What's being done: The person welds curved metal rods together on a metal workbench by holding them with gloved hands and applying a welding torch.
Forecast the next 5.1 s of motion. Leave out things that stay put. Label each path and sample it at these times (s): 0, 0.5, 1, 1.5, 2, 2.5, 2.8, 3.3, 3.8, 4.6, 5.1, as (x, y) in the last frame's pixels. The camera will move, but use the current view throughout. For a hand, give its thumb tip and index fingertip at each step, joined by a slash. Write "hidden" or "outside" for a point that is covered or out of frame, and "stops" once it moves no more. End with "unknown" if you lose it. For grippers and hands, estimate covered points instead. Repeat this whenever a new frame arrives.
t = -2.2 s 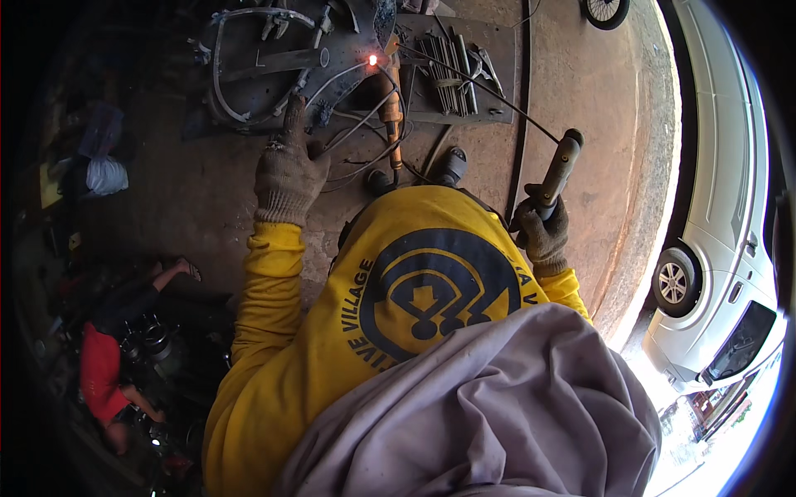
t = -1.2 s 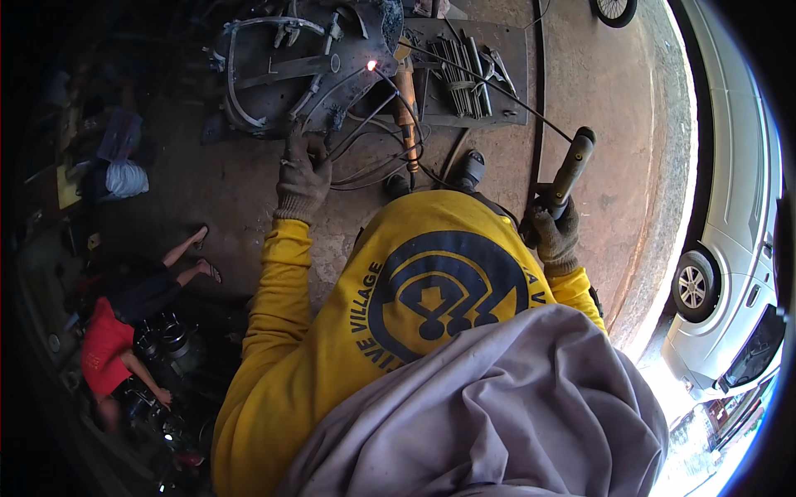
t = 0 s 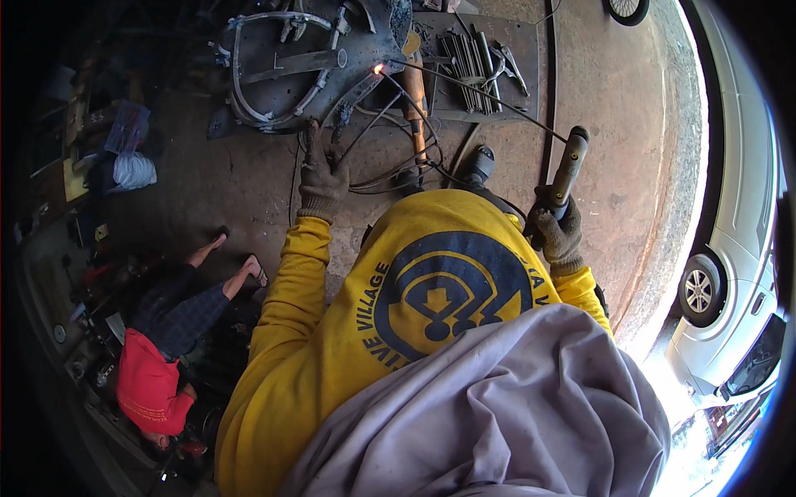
curved metal rod frame: (369, 125) (365, 104) (372, 101) stops
left hand: (346, 155)/(312, 121) (344, 138)/(302, 105) (368, 130)/(307, 91) (364, 128)/(309, 92) (363, 124)/(310, 88) stops

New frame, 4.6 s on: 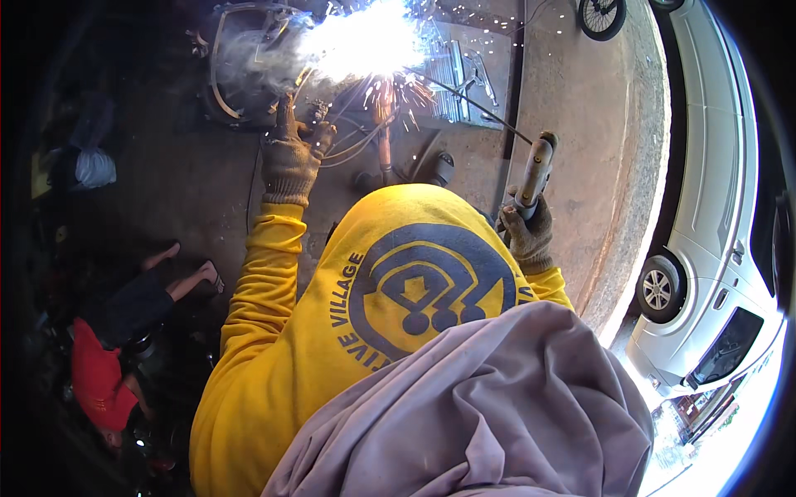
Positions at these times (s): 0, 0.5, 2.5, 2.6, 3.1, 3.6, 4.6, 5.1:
welding electrode holder with rod: (536, 171) (540, 171) (534, 174) (539, 170) (629, 13) hidden hidden hidden
curved metal rod frame: (348, 102) (347, 102) (344, 115) (342, 115) (342, 111) (348, 112) (345, 120) (349, 111)
small metal hammer: hidden hidden hidden hidden hidden hidden outside (444, 64)
left hand: (330, 130)/(289, 92) (329, 127)/(284, 88) (322, 145)/(281, 113) (323, 144)/(281, 113) (325, 131)/(284, 99) (324, 133)/(285, 95) (333, 137)/(292, 106) (329, 135)/(288, 103)
right hand: (506, 208)/(510, 191) (510, 213)/(512, 191) (506, 214)/(505, 191) (506, 209)/(508, 187) (591, 34)/(593, 27) unknown

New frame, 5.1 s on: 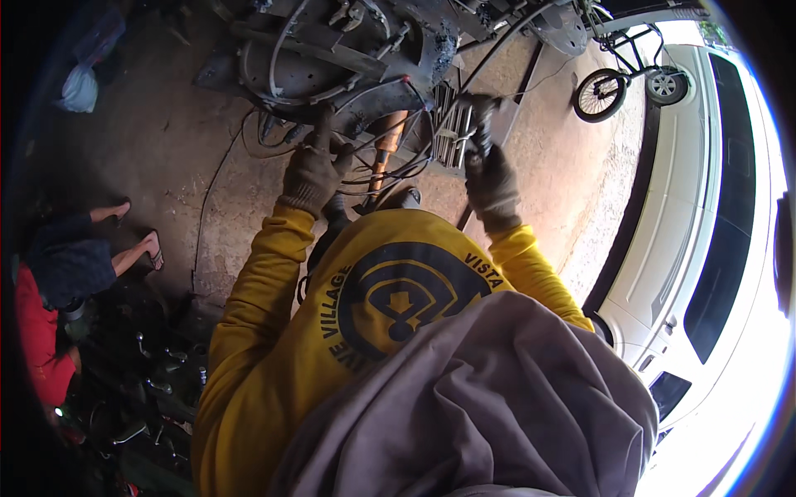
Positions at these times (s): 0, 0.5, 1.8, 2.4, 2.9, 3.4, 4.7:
small metal hammer: (481, 124) (443, 126) (442, 118) (445, 124) (435, 119) (435, 109) hidden
right hand: (470, 152)/(477, 140) (443, 156)/(451, 145) (449, 154)/(455, 143) (446, 153)/(453, 147) (444, 154)/(448, 145) (439, 146)/(445, 134) (417, 24)/(411, 19)

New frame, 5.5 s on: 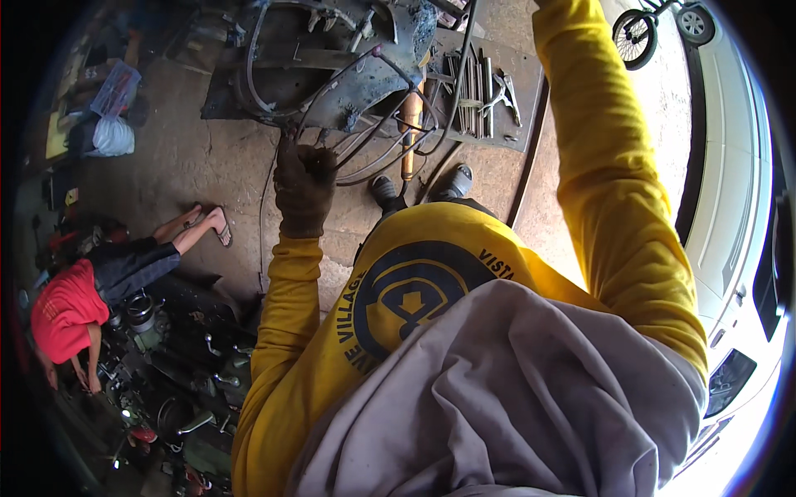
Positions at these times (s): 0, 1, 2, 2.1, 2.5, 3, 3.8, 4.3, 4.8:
welding electrode holder with rod: hidden hidden (622, 187) (623, 186) (622, 189) (612, 194) (604, 203) (581, 196) (584, 193)
curved metal rod frame: (371, 124) (366, 117) (386, 93) (386, 94) (383, 93) (394, 96) (377, 102) (365, 120) (368, 120)
left hand: (336, 152)/(308, 142) (330, 157)/(283, 128) (343, 119)/(299, 81) (342, 119)/(297, 78) (340, 123)/(295, 83) (346, 151)/(291, 95) (352, 146)/(292, 100) (346, 143)/(298, 127) (337, 138)/(307, 123)

